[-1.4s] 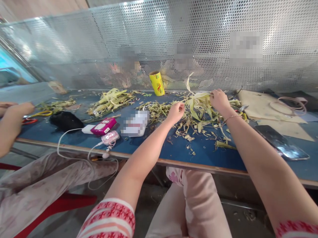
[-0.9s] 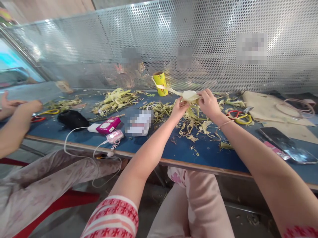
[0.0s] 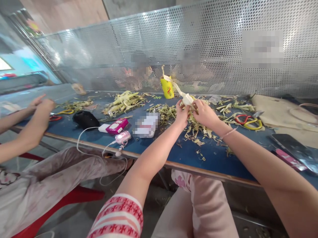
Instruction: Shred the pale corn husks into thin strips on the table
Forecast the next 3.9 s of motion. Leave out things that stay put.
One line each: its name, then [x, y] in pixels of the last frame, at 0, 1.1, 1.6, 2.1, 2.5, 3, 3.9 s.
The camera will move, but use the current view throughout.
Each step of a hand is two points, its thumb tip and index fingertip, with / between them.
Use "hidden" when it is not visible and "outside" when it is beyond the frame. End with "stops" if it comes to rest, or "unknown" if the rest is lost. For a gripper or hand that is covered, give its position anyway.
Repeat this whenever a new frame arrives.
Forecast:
pale corn husk bunch: [187, 100] [191, 101] [195, 102] [198, 103] [197, 103] stops
left hand: [191, 103]/[183, 100] [197, 107]/[187, 97] unknown
right hand: [195, 112]/[192, 107] [196, 104]/[190, 97] [200, 98]/[198, 101] [201, 97]/[205, 103] [202, 102]/[202, 102] [208, 109]/[205, 106] [209, 108]/[204, 101]

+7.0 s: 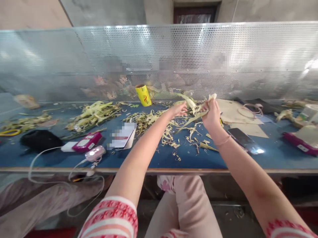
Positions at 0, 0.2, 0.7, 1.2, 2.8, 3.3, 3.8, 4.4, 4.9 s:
long pale corn husk leaf: [206, 110] [193, 113] [190, 114] [198, 112] [158, 123] [153, 113] [149, 113] [146, 114] [150, 113]
red and yellow handled scissors: [214, 122] [214, 122] [214, 122] [214, 122] hidden [217, 111] [219, 105] [188, 123] [187, 120]
left hand: [188, 104]/[188, 109] [182, 121]/[181, 125] [180, 124]/[180, 125] [179, 131]/[179, 126] [170, 116]/[167, 116] [163, 112]/[165, 113] [160, 111]/[163, 111] [156, 109]/[159, 109] [163, 110]/[166, 110]
right hand: [212, 96]/[203, 103] [196, 102]/[194, 107] [185, 114]/[186, 113] [195, 110]/[198, 110] unknown

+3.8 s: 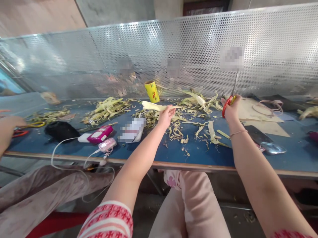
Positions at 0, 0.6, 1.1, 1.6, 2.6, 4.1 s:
long pale corn husk leaf: [157, 107] [154, 108] [158, 107] [157, 107] [154, 104] [164, 111]
red and yellow handled scissors: [231, 99] [197, 118] [196, 115] [199, 114] [197, 118] [196, 113]
left hand: [169, 106]/[172, 106] [164, 104]/[168, 103] [171, 105]/[174, 104] [168, 104]/[171, 104] [163, 102]/[165, 105] [177, 106]/[178, 104]
right hand: [220, 99]/[228, 96] [189, 118]/[193, 117] [190, 113]/[191, 116] [192, 109]/[195, 115] [190, 119]/[197, 123] [193, 106]/[190, 115]

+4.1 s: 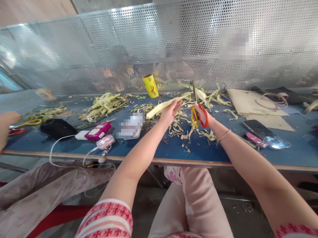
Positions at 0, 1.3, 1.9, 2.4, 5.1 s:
long pale corn husk leaf: [163, 106] [164, 102] [185, 112] [188, 112] [179, 111]
red and yellow handled scissors: [197, 108] [210, 103] [220, 117] stops
left hand: [176, 100]/[178, 98] [177, 99]/[178, 103] [192, 119]/[189, 119] [194, 114]/[191, 118] [179, 110]/[178, 113]
right hand: [194, 100]/[191, 110] [203, 102]/[206, 103] [190, 107]/[191, 110] [189, 112]/[191, 114] [223, 116]/[224, 113]

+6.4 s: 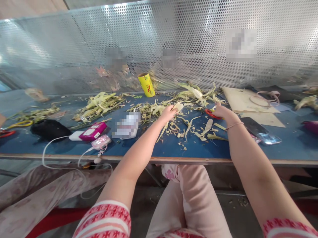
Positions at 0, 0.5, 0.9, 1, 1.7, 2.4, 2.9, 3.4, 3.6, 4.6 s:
red and yellow handled scissors: [211, 112] [206, 105] [199, 108] [197, 109] [191, 113] [193, 113] [193, 113] [191, 113] [191, 112] hidden
right hand: [210, 115]/[217, 103] [205, 108]/[209, 98] [194, 111]/[194, 105] [192, 112]/[192, 106] [186, 116]/[187, 111] [187, 116]/[189, 112] [186, 115]/[188, 112] [185, 115]/[190, 116] [185, 114]/[190, 116] unknown

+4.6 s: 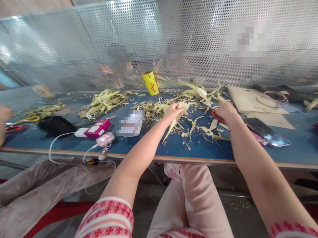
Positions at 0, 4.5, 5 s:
long pale corn husk leaf: [181, 108] [168, 101] [175, 106]
left hand: [184, 108]/[185, 108] [165, 100]/[158, 94] [172, 103]/[174, 105]

